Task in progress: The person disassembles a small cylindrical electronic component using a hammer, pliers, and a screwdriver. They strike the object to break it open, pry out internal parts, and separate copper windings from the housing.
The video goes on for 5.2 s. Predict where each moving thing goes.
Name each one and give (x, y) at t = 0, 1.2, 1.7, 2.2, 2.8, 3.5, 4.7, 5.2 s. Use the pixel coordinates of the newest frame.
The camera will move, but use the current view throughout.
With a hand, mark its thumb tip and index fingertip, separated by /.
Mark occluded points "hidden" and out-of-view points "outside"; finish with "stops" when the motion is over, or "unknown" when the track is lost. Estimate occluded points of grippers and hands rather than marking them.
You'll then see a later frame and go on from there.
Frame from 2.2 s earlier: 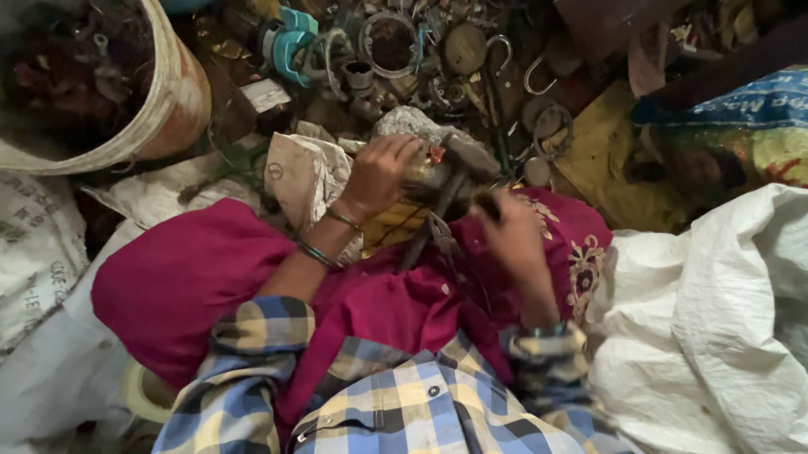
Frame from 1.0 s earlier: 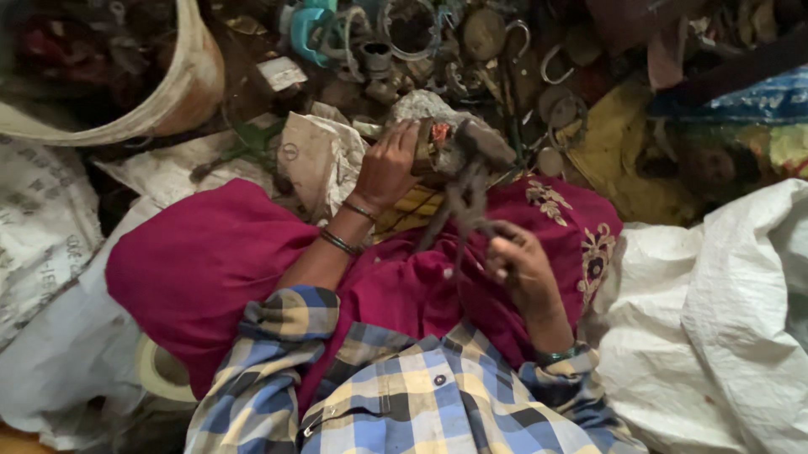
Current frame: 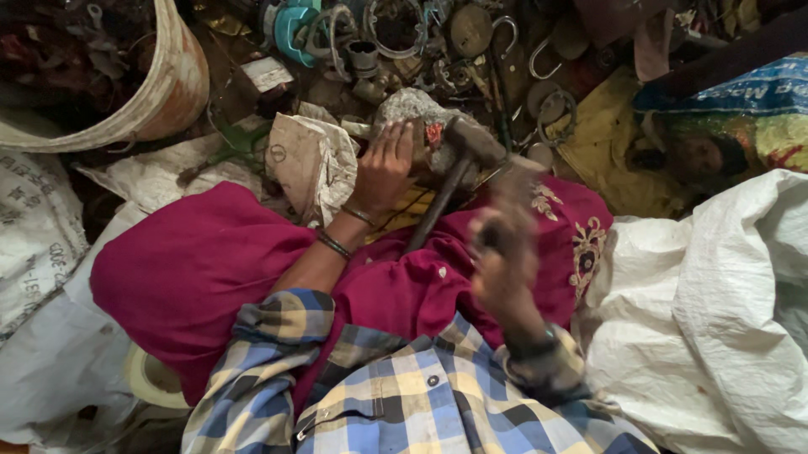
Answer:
cylindrical motor stator with copper windings: (419, 139) (419, 146) (394, 111) (432, 178) (421, 196) (424, 206) (453, 187) (454, 221)
metal pliers: (505, 208) (442, 172) (448, 236) (447, 259) stops
left hand: (410, 165)/(406, 124) (405, 147)/(413, 119) (406, 132)/(392, 103) (424, 169)/(423, 137) (418, 135)/(423, 167) (435, 151)/(443, 159) (454, 223)/(452, 158) (455, 261)/(467, 210)
right hand: (513, 218)/(497, 194) (457, 213)/(461, 190) (457, 268)/(472, 234) (455, 177)/(461, 156) (430, 208)/(447, 200) (437, 218)/(446, 232) (498, 187)/(501, 185) (472, 221)/(479, 212)

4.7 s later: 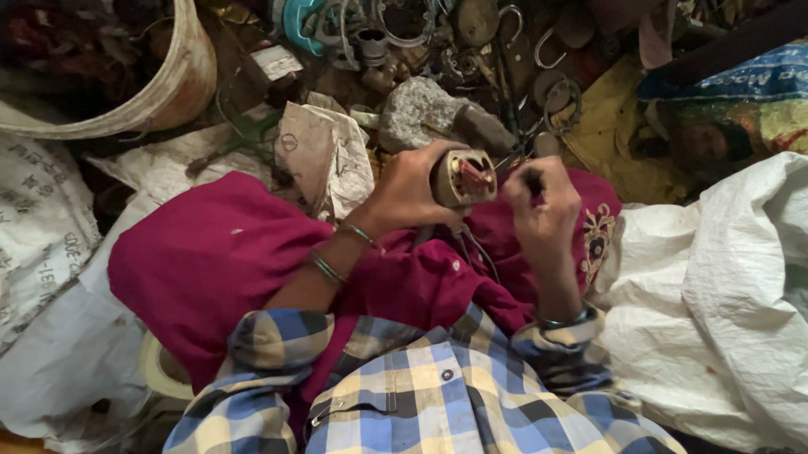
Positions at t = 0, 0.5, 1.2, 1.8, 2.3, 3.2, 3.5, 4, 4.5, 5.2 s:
cylindrical motor stator with copper windings: (463, 178) (466, 211) (484, 229) (485, 179) (446, 174) (476, 219) (477, 213) (495, 196) (507, 206) (516, 205)
left hand: (465, 213)/(463, 149) (467, 249)/(478, 199) (476, 273)/(502, 213) (472, 205)/(478, 164) (427, 187)/(434, 149) (494, 249)/(480, 174) (493, 246)/(479, 169) (479, 249)/(484, 154) (483, 235)/(488, 166) (465, 195)/(489, 157)
right hand: (509, 176)/(511, 175) (483, 211)/(490, 201) (512, 227)/(517, 225) (522, 195)/(526, 197) (490, 199)/(485, 205) (486, 217)/(473, 193) (526, 205)/(482, 187) (542, 198)/(493, 172) (570, 210)/(517, 176) (577, 201)/(521, 176)

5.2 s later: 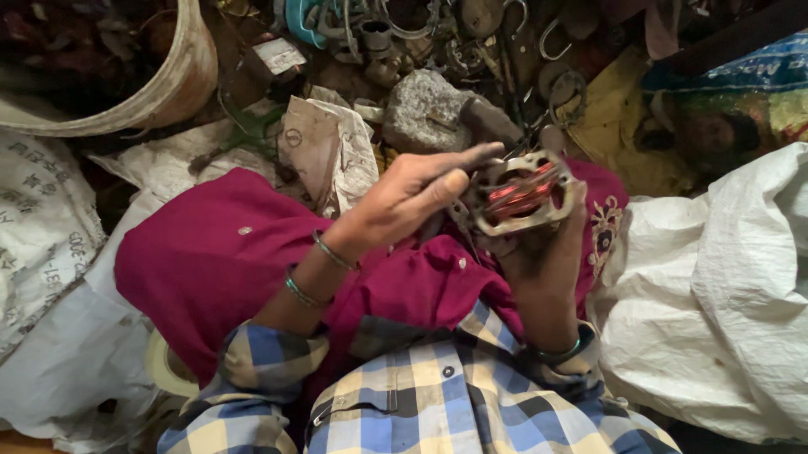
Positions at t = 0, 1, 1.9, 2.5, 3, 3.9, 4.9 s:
cylindrical motor stator with copper windings: (523, 195) (519, 199) (531, 173) (429, 125) (422, 125) (410, 94) (411, 116)
metal pliers: (483, 229) (483, 229) (483, 229) (483, 229) (470, 212) (459, 213) (459, 213)
green-handled screwdriver: (514, 96) (514, 96) (514, 96) (514, 96) (514, 96) (527, 78) (509, 177)
left hand: (472, 185)/(498, 145) (492, 225)/(491, 159) (493, 199)/(410, 102) (454, 152)/(431, 105) (437, 129)/(425, 94) (442, 105)/(417, 80) (429, 146)/(408, 90)
right hand: (586, 192)/(529, 165) (580, 199)/(529, 170) (573, 179)/(518, 154) (534, 168)/(527, 152) (458, 230)/(475, 214) (522, 100)/(527, 101) (518, 208)/(514, 179)

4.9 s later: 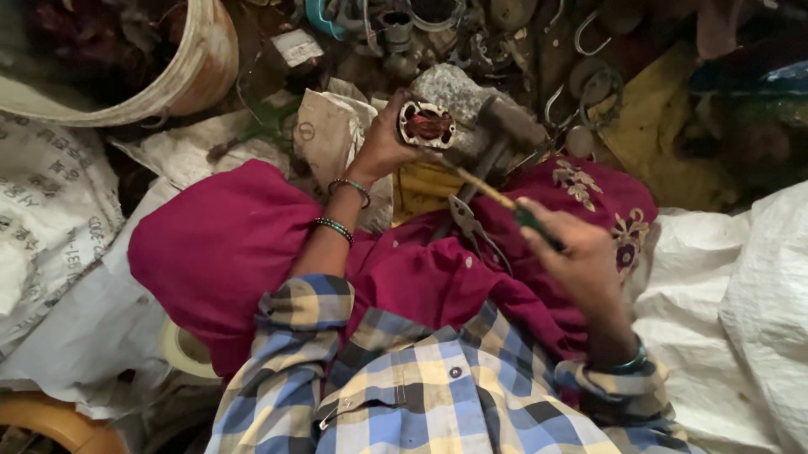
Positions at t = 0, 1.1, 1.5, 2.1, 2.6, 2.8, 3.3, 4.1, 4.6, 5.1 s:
cylindrical motor stator with copper windings: (425, 126) (435, 130) (424, 121) (441, 141) (449, 139) (456, 136) (451, 135) (457, 137) (449, 129) (430, 95)
green-handled screwdriver: (513, 207) (508, 208) (473, 212) (518, 179) (491, 194) (489, 197) (488, 156) (498, 76) (495, 83) (587, 175)
left hand: (442, 157)/(424, 100) (447, 159)/(429, 95) (441, 148)/(418, 101) (438, 168)/(431, 103) (457, 167)/(433, 106) (467, 161)/(437, 110) (467, 150)/(438, 105) (462, 155)/(442, 100) (464, 150)/(439, 99) (458, 124)/(429, 71)
right hand: (526, 229)/(524, 199) (527, 229)/(524, 202) (482, 234)/(487, 206) (549, 202)/(530, 177) (506, 214)/(505, 184) (503, 213)/(490, 188) (497, 125)/(472, 137) (528, 8)/(518, 24) (533, 3)/(535, 9) (708, 195)/(654, 160)

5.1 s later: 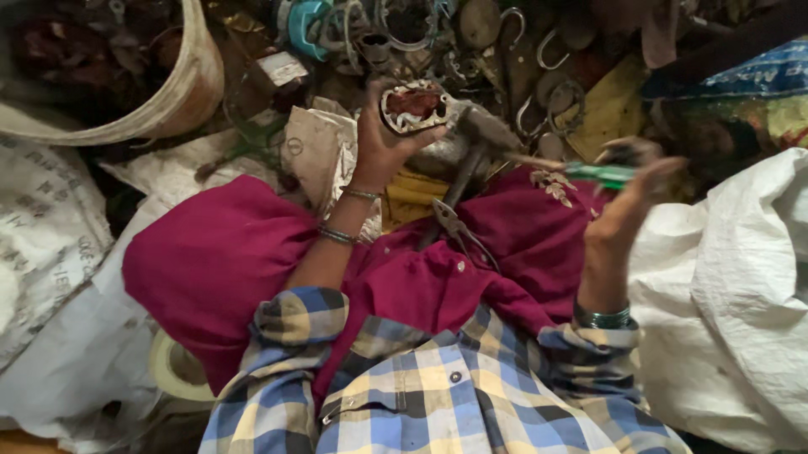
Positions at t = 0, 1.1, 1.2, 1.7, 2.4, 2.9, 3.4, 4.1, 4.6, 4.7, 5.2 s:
cylindrical motor stator with copper windings: (414, 107) (399, 113) (393, 105) (399, 111) (407, 124) (409, 124) (410, 126) (474, 193) (462, 176) (463, 178) (461, 186)
green-handled screwdriver: (564, 168) (520, 210) (628, 238) (643, 221) (569, 222) (632, 220) (546, 191) (553, 160) (521, 186) (511, 199) (539, 172)
left hand: (442, 133)/(412, 86) (429, 127)/(382, 80) (428, 124)/(380, 79) (425, 124)/(382, 80) (428, 141)/(397, 99) (430, 146)/(399, 104) (425, 144)/(397, 103) (489, 219)/(473, 160) (478, 204)/(452, 141) (478, 205)/(451, 143) (469, 206)/(464, 156)
right hand: (670, 182)/(620, 157) (540, 255)/(546, 224) (597, 264)/(609, 231) (598, 262)/(613, 226) (593, 262)/(611, 238) (649, 272)/(695, 255) (578, 234)/(598, 220) (685, 135)/(610, 148) (641, 213)/(566, 197) (622, 243)/(554, 215) (655, 160)/(576, 178)

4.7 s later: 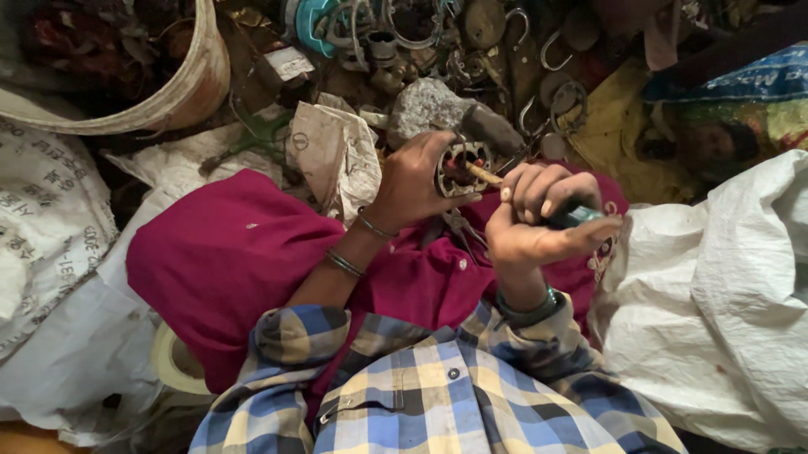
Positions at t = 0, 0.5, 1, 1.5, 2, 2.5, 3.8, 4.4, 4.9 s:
cylindrical motor stator with copper windings: (463, 169) (462, 177) (457, 154) (448, 153) (458, 162) (453, 159) (433, 145) (441, 148) (407, 139)
green-handled screwdriver: (511, 187) (539, 159) (483, 192) (542, 163) (614, 166) (543, 159) hidden hidden hidden
left hand: (479, 196)/(452, 134) (469, 198)/(465, 146) (465, 178)/(453, 129) (467, 176)/(445, 119) (472, 190)/(456, 132) (472, 190)/(454, 128) (457, 169)/(429, 86) (466, 177)/(446, 97) (378, 106)/(397, 100)
right hand: (622, 228)/(554, 203) (654, 145)/(576, 165) (527, 243)/(496, 215) (673, 175)/(601, 178) (791, 189)/(688, 178) (671, 171)/(597, 171) (490, 133)/(493, 125) (508, 87)/(501, 86) (447, 136)/(444, 100)

